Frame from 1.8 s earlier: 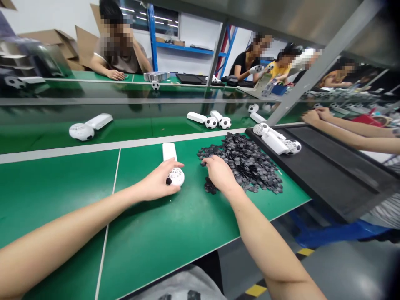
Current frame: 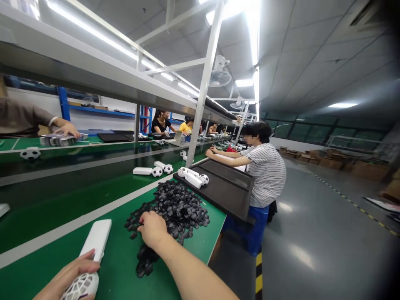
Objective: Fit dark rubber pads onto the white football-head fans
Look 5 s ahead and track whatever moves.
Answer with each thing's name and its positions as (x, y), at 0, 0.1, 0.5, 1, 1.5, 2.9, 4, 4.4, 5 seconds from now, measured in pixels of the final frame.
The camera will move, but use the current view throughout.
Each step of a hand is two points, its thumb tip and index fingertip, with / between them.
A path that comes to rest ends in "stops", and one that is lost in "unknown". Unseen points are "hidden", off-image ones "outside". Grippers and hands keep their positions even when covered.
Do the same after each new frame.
white football-head fan: hidden hidden (63, 292) outside outside (80, 200) (34, 231) stops
white football-head fan: (3, 210) (3, 210) (3, 210) (3, 210) (3, 210) (3, 210) (83, 285) stops
dark rubber pad: hidden hidden (119, 243) outside outside hidden hidden hidden hidden
right hand: (139, 229)/(139, 224) (140, 230)/(140, 224) (120, 246)/(116, 245) outside outside (135, 238)/(136, 235) (113, 263)/(109, 263) (112, 270)/(103, 272) (114, 261)/(106, 259)

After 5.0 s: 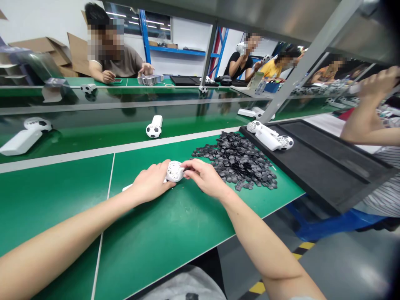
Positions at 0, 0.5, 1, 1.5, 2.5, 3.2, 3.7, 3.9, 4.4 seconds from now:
white football-head fan: (171, 174) (170, 174) (168, 173) (161, 182) (166, 171) (164, 170) (165, 170) (165, 170) (162, 167)
dark rubber pad: (184, 172) (186, 172) (177, 177) (176, 176) hidden hidden hidden hidden hidden
left hand: (175, 182)/(173, 166) (174, 181)/(172, 165) (177, 182)/(175, 160) (180, 182)/(175, 163) (161, 173)/(180, 162) (183, 181)/(179, 164) (181, 182)/(179, 165) (180, 184)/(179, 165) (175, 184)/(177, 165)
right hand: (186, 172)/(181, 169) (187, 167)/(184, 167) (179, 178)/(181, 178) (177, 178)/(184, 173) (196, 166)/(191, 164) (183, 178)/(183, 178) (190, 163)/(186, 157) (194, 166)/(190, 166) (200, 165)/(194, 165)

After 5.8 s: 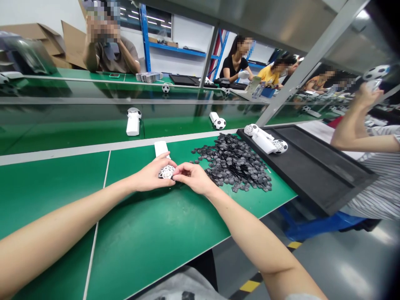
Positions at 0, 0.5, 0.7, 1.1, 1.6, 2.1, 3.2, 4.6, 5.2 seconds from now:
white football-head fan: (164, 163) (165, 162) (165, 162) (166, 162) (165, 163) (165, 163) (170, 165) (168, 172) (169, 169)
left hand: (175, 183)/(177, 171) (174, 183)/(176, 171) (175, 183)/(177, 172) (175, 181)/(177, 171) (172, 186)/(176, 170) (173, 186)/(176, 170) (175, 184)/(176, 172) (160, 189)/(167, 171) (167, 185)/(166, 172)
right hand: (173, 178)/(173, 175) (173, 178)/(175, 176) (172, 178)/(176, 175) (172, 176)/(175, 174) (176, 178)/(173, 178) (176, 179)/(168, 182) (191, 162)/(191, 160) (172, 180)/(168, 180) (167, 181)/(168, 180)

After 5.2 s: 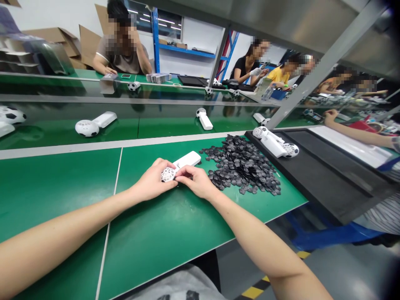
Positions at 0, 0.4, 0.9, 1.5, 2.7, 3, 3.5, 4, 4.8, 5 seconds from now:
white football-head fan: (179, 167) (180, 166) (168, 159) (205, 126) stops
white football-head fan: (96, 124) (96, 124) (96, 124) (129, 116) (179, 172) (179, 171) (178, 170) (180, 171) (165, 169) (166, 168)
dark rubber pad: hidden hidden hidden hidden (187, 170) (181, 177) (180, 175) hidden hidden hidden
left hand: (176, 182)/(175, 170) (174, 182)/(176, 171) (169, 175)/(170, 163) (137, 121)/(132, 119) (182, 183)/(182, 162) (185, 182)/(180, 158) (183, 179)/(180, 159) (180, 181)/(180, 160) (160, 172)/(177, 158) (160, 174)/(178, 158)
right hand: (176, 178)/(177, 178) (174, 178)/(181, 178) (191, 164)/(191, 162) (196, 172)/(196, 170) (190, 171)/(187, 171) (183, 178)/(182, 179) (182, 176)/(185, 162) (204, 157)/(204, 156) (205, 161)/(200, 159) (193, 167)/(192, 164)

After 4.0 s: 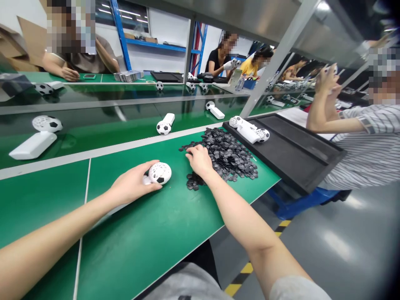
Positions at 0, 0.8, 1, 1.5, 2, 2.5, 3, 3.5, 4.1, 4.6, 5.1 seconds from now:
white football-head fan: (154, 176) (139, 176) (140, 175) (135, 174) (135, 175) (139, 173) (137, 172) (141, 172) (144, 170) (145, 169) (148, 167)
dark rubber pad: hidden hidden (172, 166) (153, 181) (154, 180) hidden hidden hidden hidden hidden hidden
dark rubber pad: hidden hidden hidden hidden hidden hidden hidden (176, 163) (165, 172) (157, 182) (157, 183)
left hand: (161, 184)/(158, 162) (138, 179)/(155, 161) (138, 181)/(156, 161) (159, 186)/(156, 164) (160, 183)/(156, 168) (159, 183)/(155, 167) (159, 182)/(154, 167) (158, 184)/(155, 167) (147, 194)/(158, 170) (160, 187)/(161, 174) (158, 188)/(162, 178)
right hand: (184, 155)/(184, 154) (185, 159)/(180, 157) (173, 167)/(171, 165) (155, 182)/(157, 179) (157, 178)/(163, 174) (183, 160)/(180, 160) (187, 163)/(185, 161) (181, 161)/(174, 162) (165, 172)/(164, 174) (160, 182)/(159, 182) (159, 178)/(164, 176)

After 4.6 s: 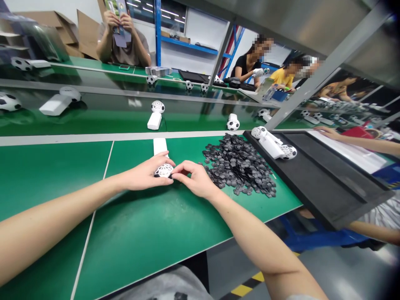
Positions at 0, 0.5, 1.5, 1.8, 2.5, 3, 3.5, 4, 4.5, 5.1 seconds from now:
white football-head fan: (162, 161) (166, 159) (171, 170) (174, 167) (174, 165) (152, 145) (146, 105) (173, 100) stops
white football-head fan: (61, 101) (61, 101) (61, 101) (61, 101) (61, 101) (61, 101) (61, 101) (132, 97) (150, 126) (175, 177)
left hand: (173, 182)/(175, 169) (170, 182)/(175, 173) (159, 189)/(172, 171) (170, 186)/(171, 174) (167, 183)/(171, 175) (157, 173)/(162, 154) (155, 125)/(152, 117) (135, 113)/(122, 109) (133, 145)/(131, 129) (171, 189)/(174, 156)
right hand: (174, 176)/(172, 176) (173, 173)/(177, 171) (176, 178)/(173, 176) (173, 180)/(170, 179) (168, 179)/(175, 178) (209, 165)/(213, 162) (207, 168)/(205, 164) (211, 165)/(205, 166) (203, 164)/(200, 164) (205, 159)/(203, 159)

